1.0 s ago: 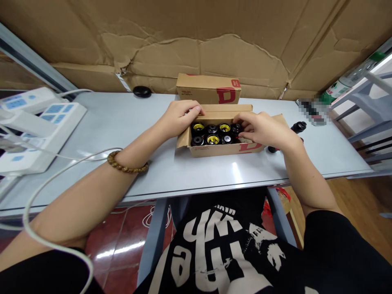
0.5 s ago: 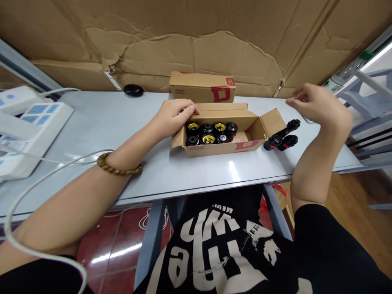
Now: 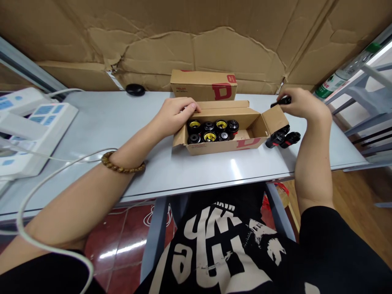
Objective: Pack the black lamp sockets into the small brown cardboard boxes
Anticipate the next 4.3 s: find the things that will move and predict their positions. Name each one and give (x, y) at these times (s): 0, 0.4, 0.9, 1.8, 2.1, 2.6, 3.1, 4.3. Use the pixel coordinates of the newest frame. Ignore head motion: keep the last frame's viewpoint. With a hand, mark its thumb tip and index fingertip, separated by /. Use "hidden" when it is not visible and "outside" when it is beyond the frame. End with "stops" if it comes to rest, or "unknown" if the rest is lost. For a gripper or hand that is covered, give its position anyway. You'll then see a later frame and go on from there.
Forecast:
black lamp socket: (282, 102) (270, 90) (263, 99) (235, 115) (236, 120) (232, 115) (234, 120) (234, 116)
right hand: (278, 107)/(276, 103) (256, 101)/(257, 82) (257, 98)/(247, 90) (228, 123)/(217, 106) (232, 129)/(218, 112) (230, 126)/(217, 109) (232, 130)/(219, 116) (231, 128)/(220, 107)

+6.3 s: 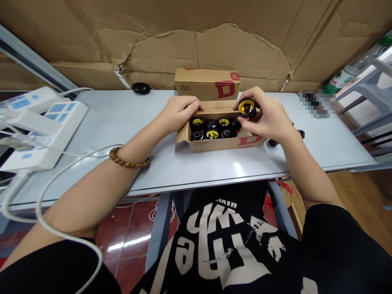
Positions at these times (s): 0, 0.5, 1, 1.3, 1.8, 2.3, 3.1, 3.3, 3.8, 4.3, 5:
black lamp socket: (247, 109) (247, 107) (248, 108) (247, 120) (243, 127) (240, 130) stops
black lamp socket: (289, 127) (289, 127) (289, 127) (289, 127) (289, 127) (289, 127) (289, 127) (289, 127) (290, 101) (290, 69) (245, 106)
right hand: (238, 121)/(233, 101) (236, 123)/(232, 100) (237, 120)/(233, 109) (239, 130)/(236, 121) (240, 132)/(234, 128) (237, 132)/(233, 130) (261, 100)/(260, 105) (284, 97)/(291, 105) (274, 126)/(275, 120) (282, 82)/(277, 63) (240, 119)/(233, 97)

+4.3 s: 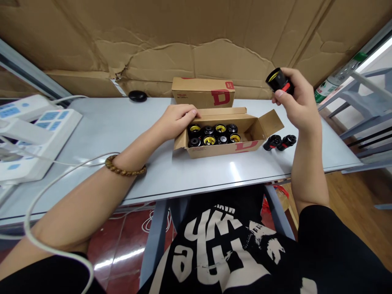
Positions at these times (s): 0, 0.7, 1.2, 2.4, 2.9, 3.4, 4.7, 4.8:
black lamp socket: (279, 82) (240, 114) (244, 114) (245, 118) (245, 112) (245, 116) (249, 111) (249, 111)
right hand: (272, 93)/(267, 76) (236, 126)/(229, 105) (237, 126)/(232, 104) (237, 129)/(232, 111) (237, 120)/(230, 103) (238, 127)/(231, 110) (238, 122)/(236, 98) (238, 121)/(235, 98)

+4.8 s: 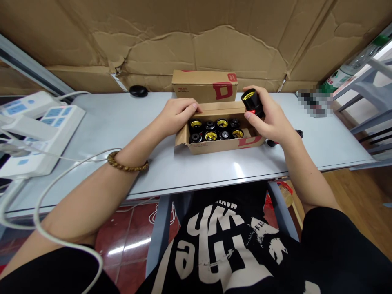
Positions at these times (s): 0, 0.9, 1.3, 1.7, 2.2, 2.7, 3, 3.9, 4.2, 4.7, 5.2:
black lamp socket: (253, 104) (251, 109) (252, 105) (251, 110) (249, 123) (246, 123) stops
black lamp socket: (271, 143) (271, 143) (271, 143) (271, 143) (271, 143) (271, 143) (271, 143) (308, 88) (253, 96) (258, 100) (257, 103)
right hand: (241, 115)/(238, 90) (240, 120)/(236, 98) (243, 113)/(238, 95) (244, 120)/(242, 107) (246, 129)/(246, 122) (247, 129)/(245, 120) (281, 104)/(286, 112) (296, 93)/(295, 86) (241, 107)/(245, 95) (244, 110)/(243, 95) (243, 112)/(242, 98)

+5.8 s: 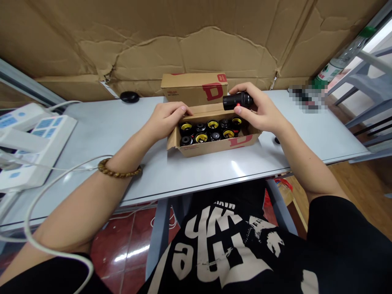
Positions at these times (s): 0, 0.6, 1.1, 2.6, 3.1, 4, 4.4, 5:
black lamp socket: (238, 101) (238, 103) (239, 103) (238, 108) (235, 109) (241, 121) (244, 127) (242, 129)
right hand: (230, 109)/(227, 95) (230, 113)/(228, 97) (230, 112)/(228, 100) (230, 120)/(229, 105) (228, 121)/(226, 106) unknown

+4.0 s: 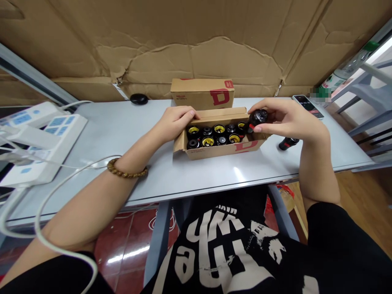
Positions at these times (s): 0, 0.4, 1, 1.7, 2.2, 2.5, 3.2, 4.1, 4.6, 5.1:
black lamp socket: (248, 127) (251, 133) (248, 134) (246, 136) stops
black lamp socket: (288, 143) (288, 143) (288, 143) (288, 143) (288, 143) (288, 143) (267, 123) (258, 104) (259, 116) (257, 112)

